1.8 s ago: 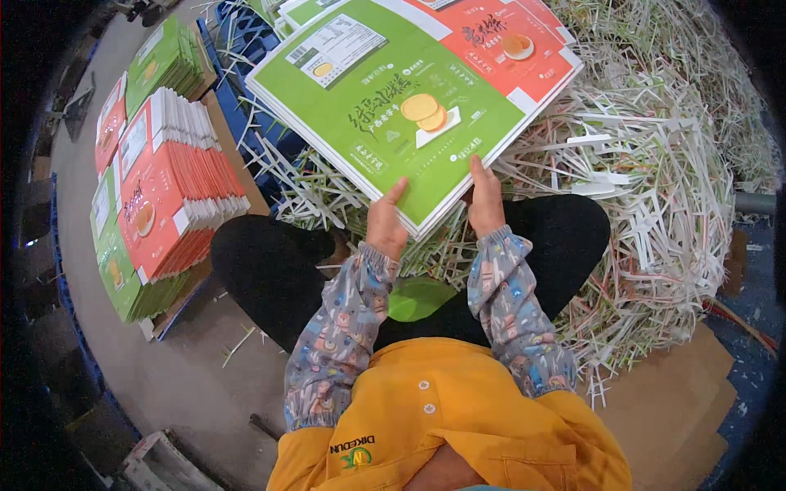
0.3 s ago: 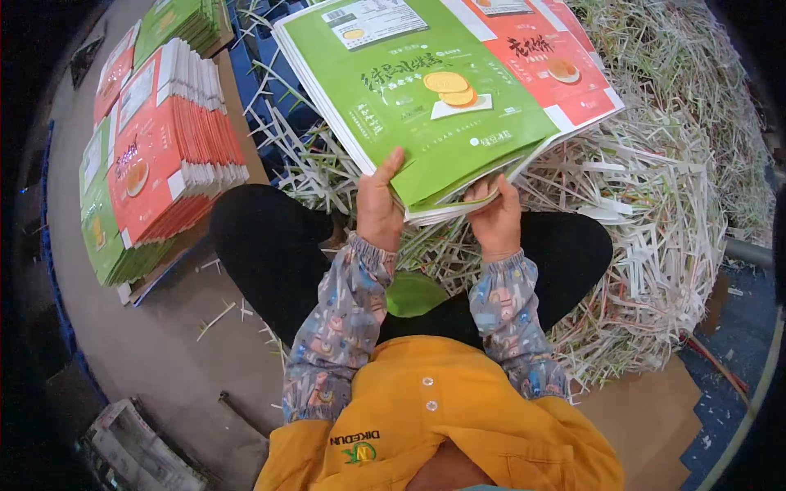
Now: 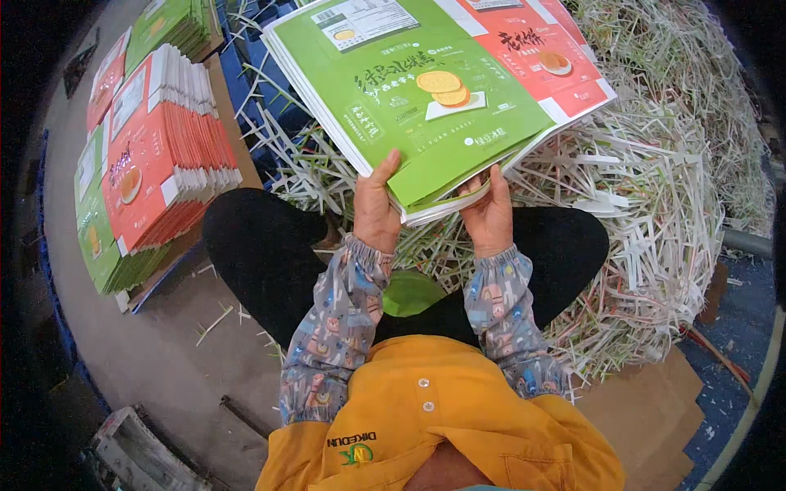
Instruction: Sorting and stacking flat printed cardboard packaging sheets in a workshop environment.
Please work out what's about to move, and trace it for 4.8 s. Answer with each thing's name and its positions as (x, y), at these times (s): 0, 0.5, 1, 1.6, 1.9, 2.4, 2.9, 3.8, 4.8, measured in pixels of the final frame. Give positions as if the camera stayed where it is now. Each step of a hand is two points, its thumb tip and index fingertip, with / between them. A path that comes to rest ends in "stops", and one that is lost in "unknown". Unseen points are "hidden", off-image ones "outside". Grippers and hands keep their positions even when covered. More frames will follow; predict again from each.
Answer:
bundle of green printed carton sheets: (403, 76) (405, 74) (406, 75) (405, 75) (407, 76) (403, 79) (399, 77) (415, 101) (417, 106)
bundle of red printed carton sheets: (528, 42) (530, 42) (528, 44) (528, 47) (525, 50) (525, 52) (528, 50) (536, 62) (545, 71)
left hand: (395, 153)/(397, 141) (396, 154)/(399, 141) (403, 158)/(399, 142) (401, 153)/(398, 137) (411, 154)/(408, 137) (402, 150)/(395, 136) (394, 151)/(390, 136) (423, 204)/(427, 200) (421, 229)/(397, 198)
right hand: (496, 169)/(482, 156) (486, 170)/(486, 167) (486, 168)/(472, 168) (492, 177)/(483, 174) (491, 177)/(483, 181) (507, 180)/(497, 193) (526, 187)/(521, 189) (485, 158)/(470, 149) (474, 161)/(469, 153)

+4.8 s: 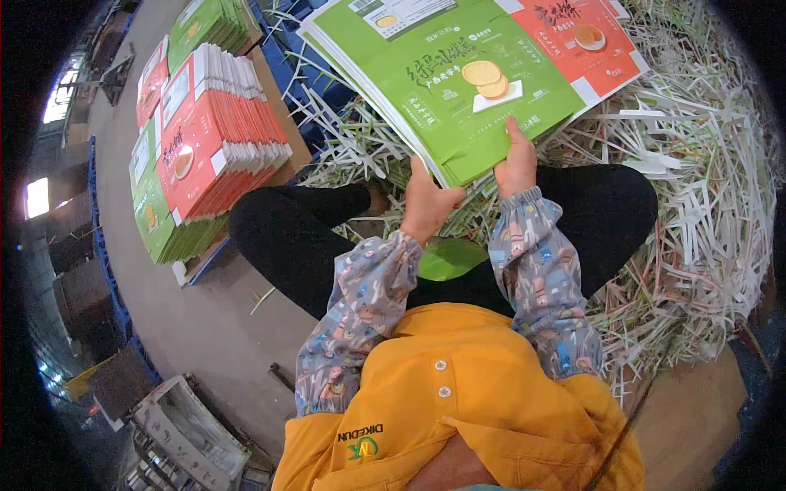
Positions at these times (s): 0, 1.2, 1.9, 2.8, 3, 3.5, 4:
bundle of green printed carton sheets: (445, 66) (455, 73) (457, 72) (456, 75) (454, 74) (457, 80) (436, 77)
bundle of red printed carton sheets: (565, 20) (544, 9) (544, 7) (537, 2) (536, 1) (542, 3) outside
bunch of white edge trim strips: (362, 96) (296, 103) (333, 110) hidden hidden hidden hidden
left hand: (459, 185)/(433, 155) (227, 120)/(230, 141) (313, 123)/(312, 122) (305, 131)/(301, 114) (310, 80)/(300, 87) (339, 78)/(336, 82) (269, 75)/(270, 82)
right hand: (511, 117)/(507, 112) (543, 125)/(537, 120) (548, 127)/(541, 120) (554, 124)/(545, 120) (551, 126)/(542, 121) (550, 131)/(542, 126) (537, 130)/(527, 125)

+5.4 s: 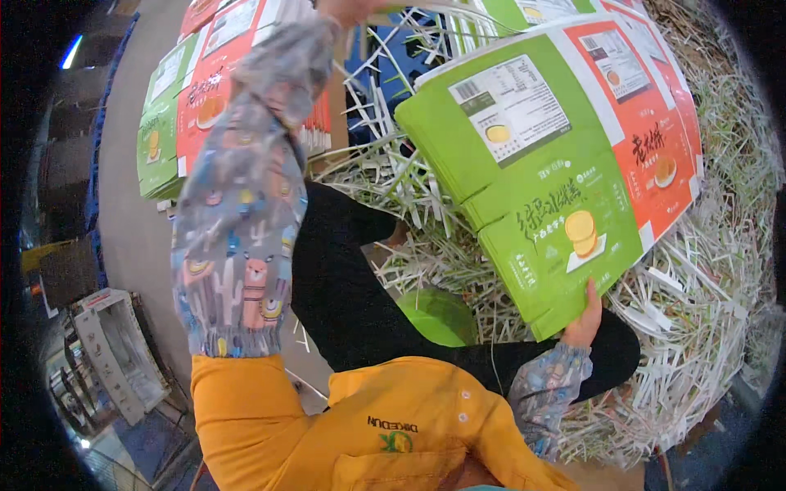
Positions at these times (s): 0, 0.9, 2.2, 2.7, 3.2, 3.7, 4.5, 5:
bundle of green printed carton sheets: (538, 187) (508, 164) (456, 110) (476, 113) (443, 87) (311, 172) (564, 185) (637, 198)
bundle of red printed carton sheets: (646, 137) (637, 159) (613, 132) (616, 131) (615, 137) (632, 128) (641, 127) (641, 127)
left hand: (389, 10)/outside (475, 227)/(474, 211) (367, 140)/(372, 127) (401, 166)/(404, 152) (325, 126)/(334, 106) (199, 253)/(205, 203) (500, 218)/(496, 204) (556, 238)/(567, 221)
right hand: (592, 284)/(589, 273) (558, 272)/(551, 260) (623, 213)/(623, 205) (591, 113)/(602, 92) (546, 70)/(552, 51) (580, 55)/(594, 44) (618, 254)/(614, 240) (674, 347)/(685, 325)

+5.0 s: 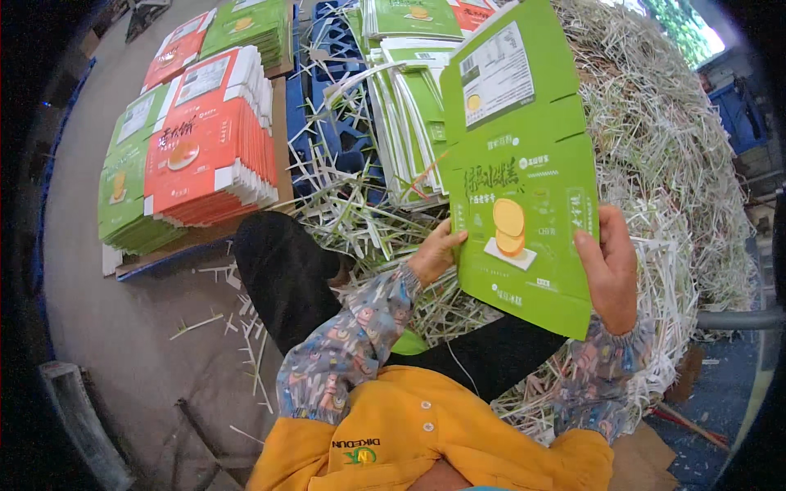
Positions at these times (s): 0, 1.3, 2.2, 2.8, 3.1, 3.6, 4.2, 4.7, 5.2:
bundle of green printed carton sheets: (516, 169) (430, 176) (238, 162) (88, 148) (118, 166) (130, 157) (136, 145) stops
bundle of red printed carton sheets: (519, 138) (519, 138) (519, 138) (519, 138) (519, 138) (519, 138) (499, 149) (482, 152) (474, 171)
left hand: (467, 231)/(473, 219) (406, 232)/(402, 220) (212, 289)/(196, 266) (98, 201)/(88, 205) (127, 202)/(121, 212) (139, 206)/(132, 211) (134, 190)/(125, 184) (436, 195)/(429, 193) (424, 212)/(424, 209)
right hand: (582, 234)/(582, 219) (475, 226)/(471, 215) (366, 105)/(366, 88) (294, 160)/(294, 170) (377, 187)/(375, 193) (426, 205)/(425, 209) (526, 229)/(525, 233) (484, 229)/(488, 218) (555, 257)/(546, 251)

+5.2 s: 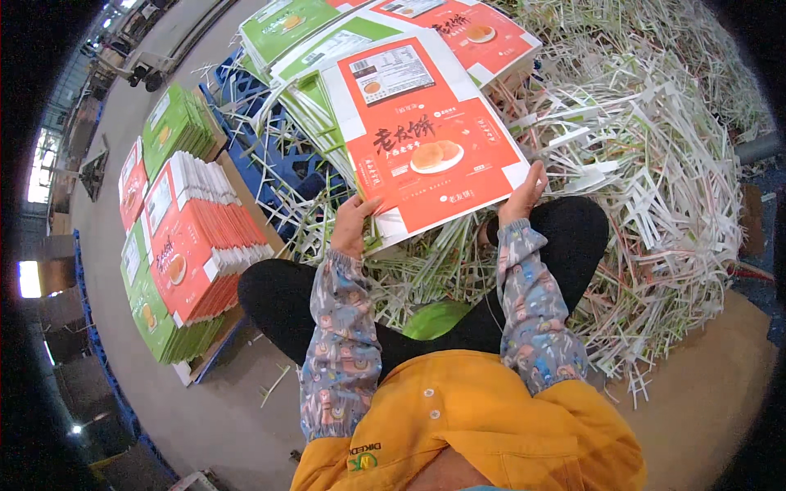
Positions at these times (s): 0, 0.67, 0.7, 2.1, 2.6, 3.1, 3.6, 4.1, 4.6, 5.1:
bundle of red printed carton sheets: (413, 125) (409, 128) (409, 127) (408, 112) (409, 119) (425, 133) (439, 136) (440, 134) (438, 137) (446, 132)
left hand: (377, 198)/(380, 193) (390, 194)/(393, 188) (391, 192)/(394, 185) (384, 176)/(392, 169) (401, 185)/(406, 176) (425, 214)/(435, 218) (364, 236)/(354, 240) (369, 190)/(354, 192) (382, 188)/(360, 197) (296, 228)/(291, 227)
right hand: (544, 164)/(535, 161) (521, 160)/(509, 154) (510, 163)/(502, 158) (529, 173)/(525, 182) (505, 188)/(509, 184) (484, 176)/(475, 174) (520, 166)/(515, 161) (518, 171)/(514, 165) (516, 175)/(511, 171) (527, 169)/(521, 163)

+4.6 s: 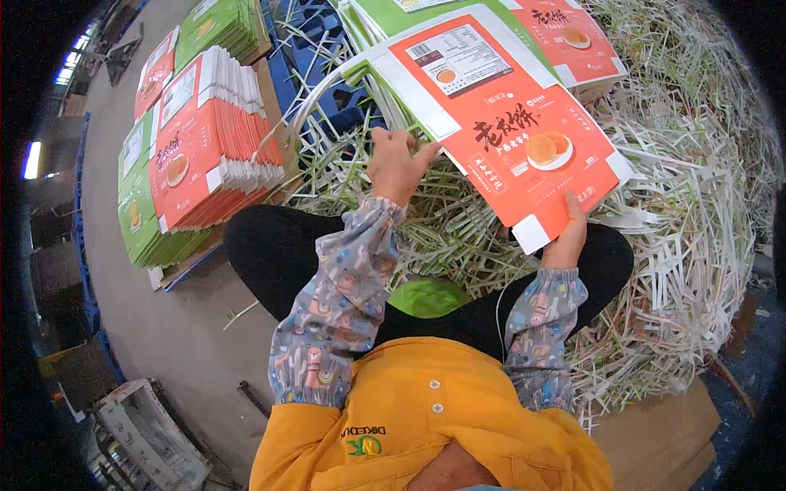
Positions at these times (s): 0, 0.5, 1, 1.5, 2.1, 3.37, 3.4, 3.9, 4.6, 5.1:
bundle of red printed carton sheets: (506, 120) (516, 118) (516, 114) (506, 128) (510, 129) (462, 158) (470, 165) (456, 123) (443, 102) (448, 104)
long bent white and green trim strip: hidden hidden hidden hidden hidden (489, 336) (489, 336) (489, 336) (489, 336) (604, 294)
left hand: (434, 149)/(406, 149) (319, 157)/(314, 155) (426, 124)/(385, 101) (321, 108)/(321, 102) (351, 63)/(352, 70) (424, 180)/(427, 170) (419, 177)/(422, 167) (393, 161)/(406, 156) (360, 148)/(373, 144) (369, 151)/(382, 150)
right hand: (573, 191)/(565, 184) (586, 191)/(578, 181) (589, 191)/(583, 180) (596, 197)/(580, 182) (583, 207)/(576, 195) (496, 239)/(484, 238) (499, 245)/(488, 245) (646, 214)/(652, 205) (550, 386)/(553, 372) (656, 351)/(649, 348)

